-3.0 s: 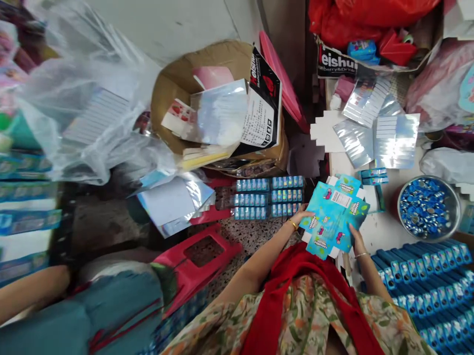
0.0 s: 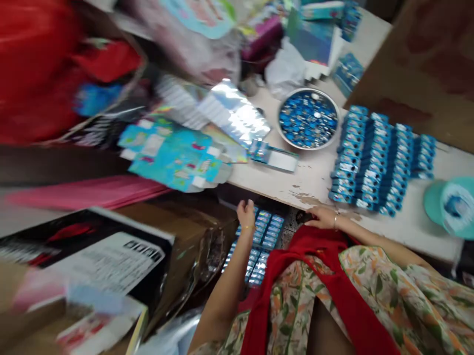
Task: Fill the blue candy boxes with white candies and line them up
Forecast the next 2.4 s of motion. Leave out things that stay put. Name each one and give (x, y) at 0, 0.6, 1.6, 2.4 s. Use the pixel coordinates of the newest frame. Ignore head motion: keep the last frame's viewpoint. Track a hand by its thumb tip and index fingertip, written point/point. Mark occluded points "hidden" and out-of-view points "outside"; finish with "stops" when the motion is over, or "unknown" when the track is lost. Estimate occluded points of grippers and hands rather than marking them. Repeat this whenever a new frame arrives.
small blue candy box: hidden (451, 208) (451, 208) (464, 226)
narrow metal scoop: hidden (454, 220) (454, 208) (461, 220)
left hand: (253, 196)/(250, 199) (344, 228)/(339, 222) (429, 208)/(427, 198) (442, 206)/(428, 201)
right hand: (305, 225)/(304, 215) (351, 249)/(352, 240) (446, 216)/(449, 213) (453, 222)/(448, 218)

